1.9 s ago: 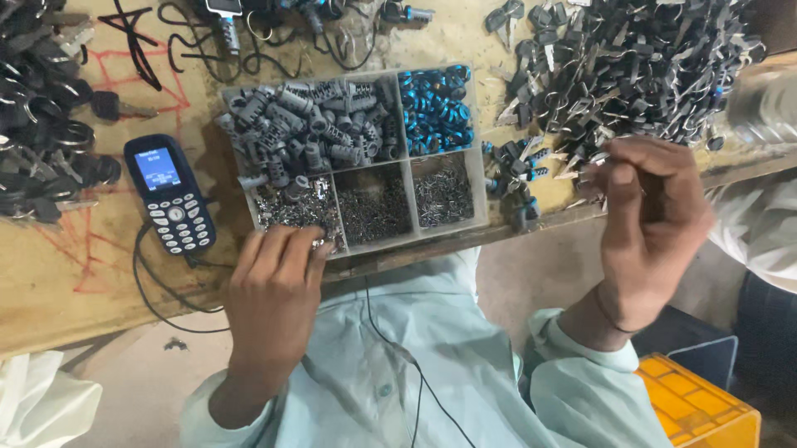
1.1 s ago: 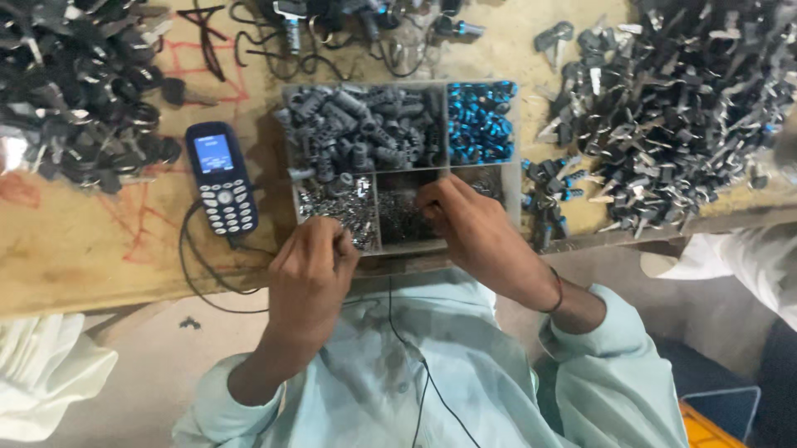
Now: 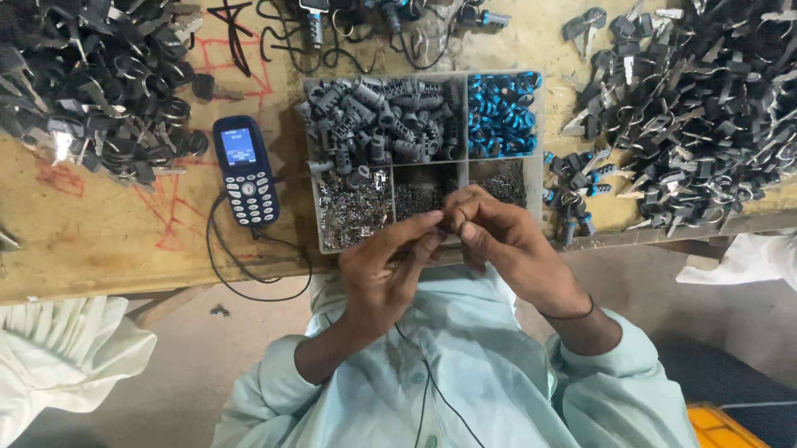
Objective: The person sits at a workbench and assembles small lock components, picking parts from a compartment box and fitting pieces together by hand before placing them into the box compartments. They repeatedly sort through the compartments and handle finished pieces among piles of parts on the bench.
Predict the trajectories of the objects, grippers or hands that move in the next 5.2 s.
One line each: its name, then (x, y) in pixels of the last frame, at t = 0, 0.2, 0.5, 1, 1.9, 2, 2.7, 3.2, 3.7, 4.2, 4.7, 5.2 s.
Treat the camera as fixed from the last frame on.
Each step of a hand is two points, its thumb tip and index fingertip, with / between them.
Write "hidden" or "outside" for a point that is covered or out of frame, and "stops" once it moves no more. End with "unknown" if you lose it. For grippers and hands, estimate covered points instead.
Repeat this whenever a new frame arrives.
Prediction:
small metal lock shutter: (442, 228) (446, 238) (447, 235) (447, 233) (446, 239) (443, 237) (436, 240) (461, 248) (465, 260) (440, 258) (430, 248) hidden
left hand: (431, 242)/(434, 227) (436, 241)/(434, 233) (434, 245)/(430, 231) (436, 246)/(434, 228) (433, 244)/(435, 232) (429, 246)/(432, 231) (431, 240)/(433, 234) (453, 249)/(453, 241) (453, 262)/(455, 250) (432, 263)/(439, 258) (418, 251)/(421, 247) (432, 247)/(426, 245)
right hand: (463, 230)/(453, 238) (462, 234)/(454, 240) (464, 237)/(456, 241) (464, 239)/(455, 243) (455, 238)/(449, 240) (452, 242)/(452, 236) (506, 205)/(507, 197) (485, 249)/(487, 238) (472, 271)/(476, 252) (461, 218)/(462, 187) (454, 242)/(447, 215) (461, 236)/(444, 222)

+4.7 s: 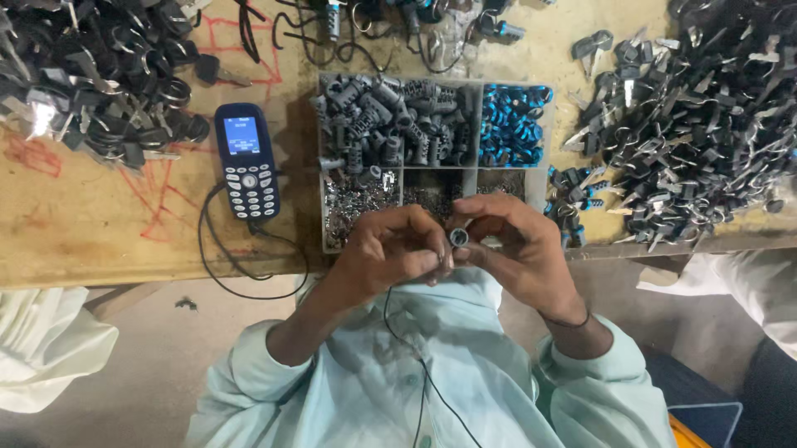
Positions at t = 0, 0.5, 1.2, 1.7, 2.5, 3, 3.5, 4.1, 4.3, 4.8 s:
bunch of keys with blue-capped lock cylinders: (575, 199) (575, 199) (575, 199) (575, 199) (575, 199) (575, 199) (581, 206) (607, 213) (611, 227) (534, 247)
grey lock cylinder: (458, 238) (449, 240) (457, 242) (467, 234) (473, 256) (458, 265) (439, 232) (453, 248) (469, 263) (478, 276)
blue lock cap: hidden hidden hidden (535, 151) (478, 257) (469, 267) (449, 232) (465, 250) (482, 265) (481, 284)
left hand: (433, 257)/(435, 253) (444, 253)/(436, 251) (451, 248)/(454, 232) (459, 246)/(463, 236) (452, 282)/(477, 262) (462, 271)/(470, 253) (450, 240)/(450, 224) (463, 256)/(469, 239) (466, 273)/(483, 251) (448, 285)/(480, 260)
right hand: (465, 250)/(462, 222) (471, 243)/(460, 229) (536, 140)/(543, 135) (553, 137)/(563, 133) (479, 267)/(485, 245) (567, 224)/(570, 199) (598, 192)/(612, 182) (686, 223)/(662, 217) (594, 274)/(605, 253) (510, 285)/(494, 245)

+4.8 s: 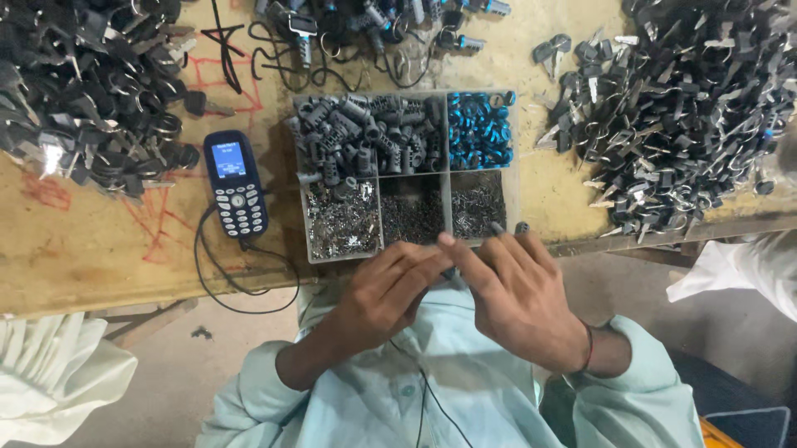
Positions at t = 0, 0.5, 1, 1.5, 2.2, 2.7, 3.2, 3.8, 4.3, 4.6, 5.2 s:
grey lock cylinder: (447, 270) (442, 295) hidden hidden hidden hidden hidden hidden hidden hidden hidden
blue lock cap: (453, 278) (455, 296) hidden hidden hidden hidden hidden hidden hidden hidden hidden
small metal lock shutter: hidden hidden hidden hidden (365, 244) (395, 235) (424, 227) (425, 222) (421, 226) (414, 237) (437, 243)
left hand: (423, 282)/(446, 253) (453, 305)/(429, 264) (367, 272)/(368, 231) (350, 241)/(343, 236) (365, 244)/(358, 232) (389, 240)/(392, 228) (413, 239)/(414, 222) (412, 234)/(413, 216) (415, 239)/(411, 231) (412, 238)/(410, 230) (431, 245)/(439, 238)
right hand: (483, 278)/(455, 238) (489, 322)/(451, 256) (584, 39)/(538, 15) (424, 236)/(428, 223) (418, 228)/(424, 217) (425, 231)/(423, 219) (439, 225)/(429, 227) (433, 222)/(417, 228) (428, 225)/(431, 207) (476, 220)/(480, 208) (442, 241)/(451, 228)

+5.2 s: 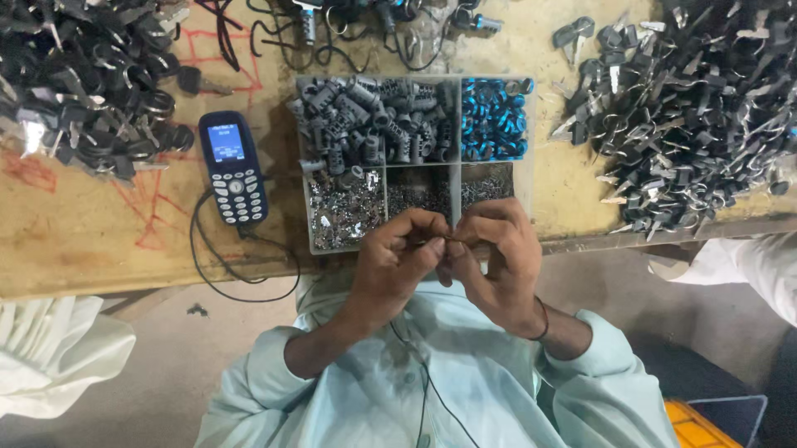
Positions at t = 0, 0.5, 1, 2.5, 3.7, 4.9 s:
small metal lock shutter: (446, 240) (440, 237) (439, 243) (419, 248) hidden hidden
grey lock cylinder: hidden hidden hidden (395, 91) (431, 237) (455, 241)
left hand: (439, 242)/(448, 234) (431, 239)/(440, 237) (430, 247)/(431, 240) (414, 250)/(414, 246) (426, 241)/(417, 233) (438, 269)/(451, 251)
right hand: (451, 239)/(462, 226) (450, 247)/(455, 236) (444, 246)/(452, 233) (397, 95)/(404, 60) (451, 248)/(438, 228) (484, 255)/(476, 234)

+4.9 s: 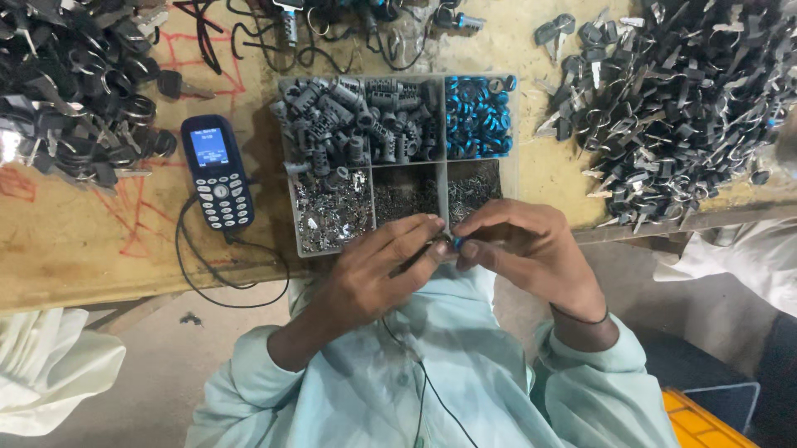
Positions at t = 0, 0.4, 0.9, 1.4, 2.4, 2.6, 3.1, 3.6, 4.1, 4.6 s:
grey lock cylinder: (442, 239) (438, 254) (406, 224) (434, 241) hidden hidden hidden hidden hidden hidden
blue lock cap: (457, 244) (444, 254) (417, 220) (441, 243) (523, 150) stops
pair of black keys on a ring: (557, 127) (557, 127) (561, 111) (462, 236) (533, 171) stops
small metal lock shutter: hidden hidden hidden hidden hidden (347, 234) (370, 237) (431, 241) (447, 244) (429, 238)
left hand: (427, 267)/(438, 248) (424, 282)/(428, 266) (406, 226)/(414, 208) (426, 247)/(439, 224) (354, 227)/(346, 221) (347, 237)/(339, 232) (367, 239)/(361, 225) (415, 245)/(418, 235) (431, 251)/(442, 237) (425, 243)/(426, 235)
right hand: (472, 251)/(463, 231) (458, 257)/(464, 232) (565, 96)/(571, 84) (482, 239)/(470, 211) (421, 235)/(422, 218) (408, 218)/(417, 204) (423, 227)/(418, 219) (448, 246)/(446, 241) (448, 251)/(451, 239) (467, 222)/(468, 211)

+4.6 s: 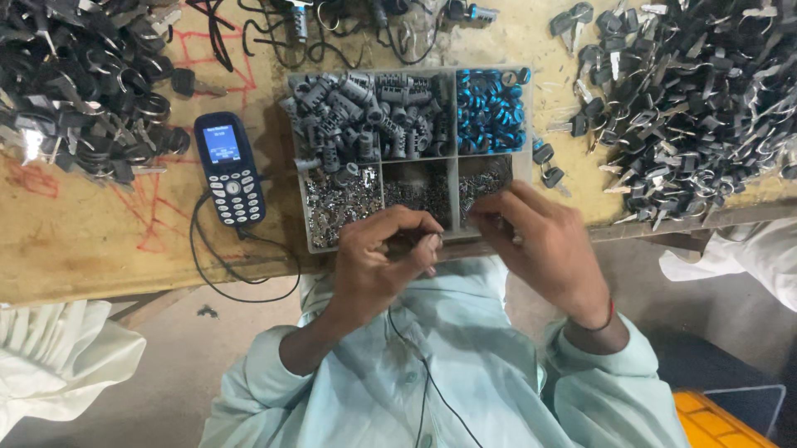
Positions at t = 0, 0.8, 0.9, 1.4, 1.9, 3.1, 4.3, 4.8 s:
blue lock cap: (537, 143) (537, 143) (537, 143) (537, 143) (537, 143) (537, 143) (537, 143) (493, 182)
small metal lock shutter: (438, 235) (451, 231) (450, 230) (439, 241) (435, 252) hidden hidden hidden
grey lock cylinder: hidden hidden hidden hidden (399, 101) (446, 219) (442, 247) (444, 249)
left hand: (434, 239)/(435, 232) (440, 232)/(449, 227) (439, 232)/(446, 227) (430, 251)/(434, 241) (423, 255)/(431, 250) (441, 246)/(433, 223) (437, 270)/(440, 257) (452, 257)/(457, 236)
right hand: (477, 219)/(478, 207) (462, 234)/(473, 227) (464, 236)/(475, 227) (449, 252)/(449, 248) (403, 95)/(413, 79) (451, 240)/(451, 218) (476, 252)/(477, 211) (559, 198)/(579, 162)

